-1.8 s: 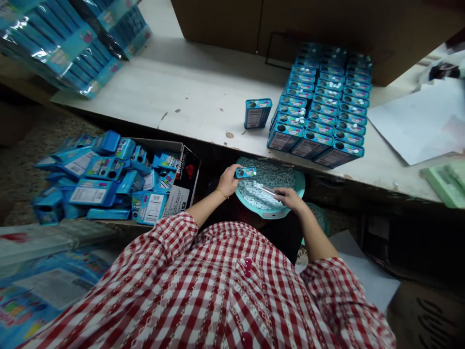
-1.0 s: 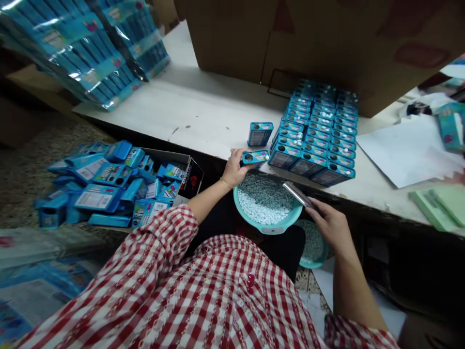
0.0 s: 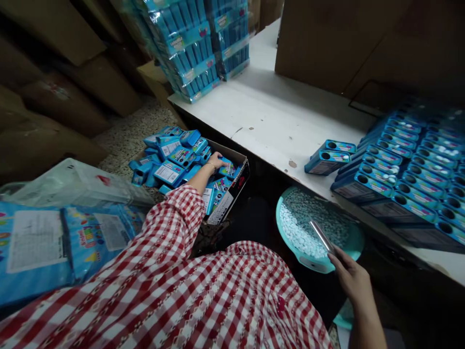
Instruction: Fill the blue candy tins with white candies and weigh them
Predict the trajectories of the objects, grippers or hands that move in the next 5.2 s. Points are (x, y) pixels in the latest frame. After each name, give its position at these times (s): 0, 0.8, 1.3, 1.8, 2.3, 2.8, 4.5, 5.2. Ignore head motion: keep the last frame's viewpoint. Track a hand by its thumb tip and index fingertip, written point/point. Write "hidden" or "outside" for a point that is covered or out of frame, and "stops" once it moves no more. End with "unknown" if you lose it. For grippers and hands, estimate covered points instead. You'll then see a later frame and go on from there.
narrow metal scoop: (323, 238) (329, 241) (307, 226) (336, 229) (334, 224) (306, 228) (306, 223) (328, 222)
blue candy tin: (225, 167) (268, 254) (278, 221) (306, 212) (308, 216) (291, 200) (288, 195) (303, 212)
left hand: (229, 165)/(223, 156) (264, 257)/(271, 248) (277, 225)/(277, 214) (301, 217)/(304, 207) (300, 220)/(310, 212) (287, 207)/(285, 195) (284, 201)/(282, 191) (296, 216)/(303, 208)
right hand: (330, 255)/(331, 246) (337, 251)/(334, 245) (304, 226)/(305, 223) (346, 242)/(340, 231) (347, 237)/(342, 235) (307, 231)/(307, 226) (310, 232)/(308, 225) (341, 234)/(336, 230)

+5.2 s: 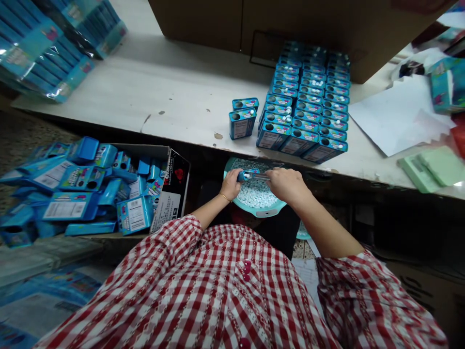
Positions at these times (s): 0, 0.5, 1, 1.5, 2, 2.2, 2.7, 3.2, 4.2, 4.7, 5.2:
narrow metal scoop: (259, 175) (252, 185) (263, 180) (261, 177) (257, 190) (261, 184) (258, 177) (282, 183) (269, 195) (264, 191) (259, 190)
blue candy tin: (245, 105) (245, 105) (245, 105) (245, 105) (245, 105) (245, 105) (245, 105) (245, 105) (261, 71) stops
blue candy tin: (242, 123) (242, 123) (242, 123) (242, 123) (242, 123) (242, 123) (242, 123) (242, 123) (260, 81) stops
blue candy tin: (245, 175) (230, 169) (239, 170) (243, 175) (233, 171) (232, 170) (244, 176) (244, 137) (257, 94) (255, 97) (255, 97)
blue candy tin: hidden hidden hidden hidden hidden hidden hidden hidden hidden (44, 165) (131, 166)
left hand: (241, 182)/(244, 172) (229, 176)/(223, 168) (234, 178)/(233, 168) (237, 182)/(242, 172) (228, 178)/(227, 169) (228, 177)/(227, 168) (236, 182)/(241, 172) (240, 150)/(236, 138) (254, 108)/(261, 69) (106, 161)/(66, 150) (123, 158)/(131, 147)
right hand: (268, 180)/(267, 178) (252, 187)/(251, 184) (269, 187)/(266, 182) (271, 182)/(270, 179) (257, 192)/(256, 190) (268, 191)/(265, 187) (266, 183)/(265, 179) (291, 194)/(288, 186) (277, 204)/(275, 198) (268, 200)/(272, 196) (264, 200)/(267, 194)

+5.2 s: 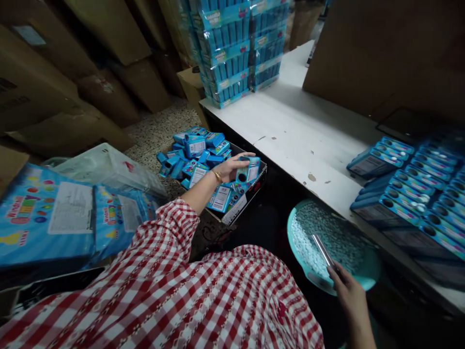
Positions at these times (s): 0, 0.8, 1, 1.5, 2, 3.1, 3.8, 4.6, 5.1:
narrow metal scoop: (324, 252) (322, 250) (312, 240) (348, 249) (343, 243) (338, 242) (349, 255) (340, 244) (341, 241)
blue candy tin: (248, 170) (279, 228) (286, 225) (316, 226) (319, 233) (316, 226) (318, 221) (315, 220) (317, 226)
left hand: (251, 164)/(254, 157) (278, 232)/(278, 221) (285, 229)/(284, 216) (310, 231)/(317, 223) (314, 236)/(322, 231) (312, 230)/(320, 223) (312, 226)/(317, 218) (309, 224)/(314, 215) (313, 230)/(320, 223)
right hand: (329, 268)/(330, 262) (324, 256)/(321, 251) (309, 242)/(308, 237) (358, 267)/(349, 253) (358, 260)/(352, 256) (352, 259)/(347, 248) (358, 268)/(353, 259) (349, 260)/(342, 249) (357, 256)/(352, 250)

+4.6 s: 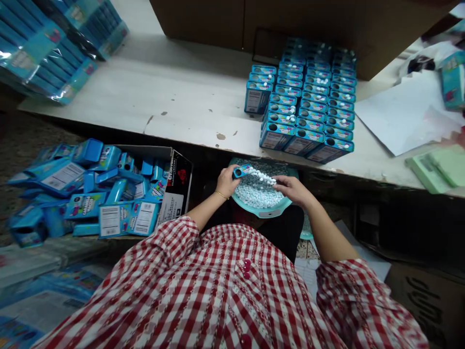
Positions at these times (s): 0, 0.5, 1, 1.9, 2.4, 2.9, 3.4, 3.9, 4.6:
narrow metal scoop: (264, 178) (261, 177) (255, 185) (259, 179) (259, 188) (262, 180) (262, 179) (284, 176) (284, 198)
blue candy tin: (242, 172) (247, 175) (231, 170) (246, 177) (242, 175) (241, 173) (248, 177) (249, 175) (255, 105)
left hand: (240, 178)/(240, 168) (246, 180)/(248, 171) (232, 176)/(229, 167) (244, 182)/(247, 172) (239, 180)/(239, 171) (238, 178)/(239, 168) (245, 182)/(248, 173) (249, 182)/(246, 171) (258, 110)/(248, 91)
right hand: (273, 186)/(268, 181) (272, 181)/(271, 178) (254, 189)/(254, 188) (266, 184)/(266, 181) (262, 192)/(260, 187) (270, 188)/(265, 182) (269, 184)/(267, 179) (294, 186)/(291, 176) (289, 208)/(288, 201)

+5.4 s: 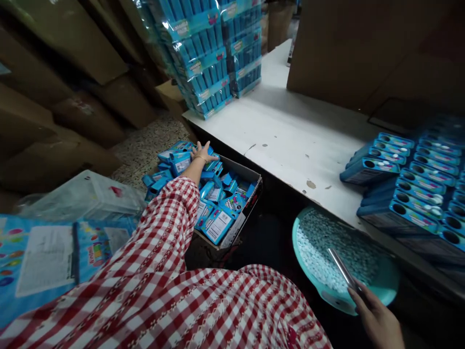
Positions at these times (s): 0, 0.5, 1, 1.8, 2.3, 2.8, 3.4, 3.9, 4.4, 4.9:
narrow metal scoop: (344, 271) (335, 255) (339, 266) (330, 258) (353, 274) (320, 249) (371, 264) (360, 262) (358, 258) (356, 255)
blue candy tin: hidden hidden (156, 186) (279, 271) (280, 290) (272, 260) (328, 236) (327, 242) (306, 225) (320, 231)
blue candy tin: (206, 154) (216, 166) (220, 171) stops
left hand: (218, 158)/(208, 142) (220, 176)/(223, 167) (168, 191)/(156, 181) (279, 273)/(282, 248) (285, 297)/(297, 283) (271, 266)/(273, 249) (321, 243)/(324, 230) (322, 247)/(328, 237) (307, 233)/(301, 218) (314, 237)/(315, 224)
right hand: (351, 291)/(353, 282) (341, 276)/(346, 266) (345, 287)/(348, 276) (339, 280)/(336, 265) (368, 290)/(365, 278) (314, 252)/(313, 244) (384, 285)/(371, 268) (381, 280)/(373, 272) unknown

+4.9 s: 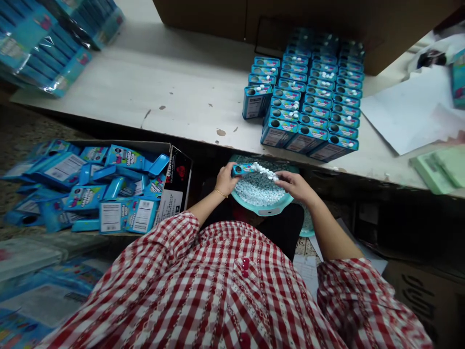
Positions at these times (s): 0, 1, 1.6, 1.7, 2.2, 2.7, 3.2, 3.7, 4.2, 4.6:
narrow metal scoop: (267, 174) (276, 179) (256, 180) (263, 176) (259, 174) (262, 175) (265, 175) (260, 175) (259, 186) (262, 182)
blue candy tin: (242, 170) (243, 170) (227, 165) (233, 166) (249, 174) (230, 168) (238, 168) (248, 174) (234, 170) (236, 171)
left hand: (240, 177)/(237, 166) (241, 177)/(238, 166) (228, 172)/(222, 162) (233, 173)/(228, 163) (245, 180)/(247, 170) (230, 175)/(224, 165) (236, 175)/(233, 165) (244, 180)/(246, 170) (232, 177)/(230, 168) (232, 177)/(231, 167)
right hand: (274, 182)/(271, 177) (284, 185)/(283, 181) (262, 186)/(261, 181) (271, 184)/(269, 179) (267, 179)/(269, 178) unknown

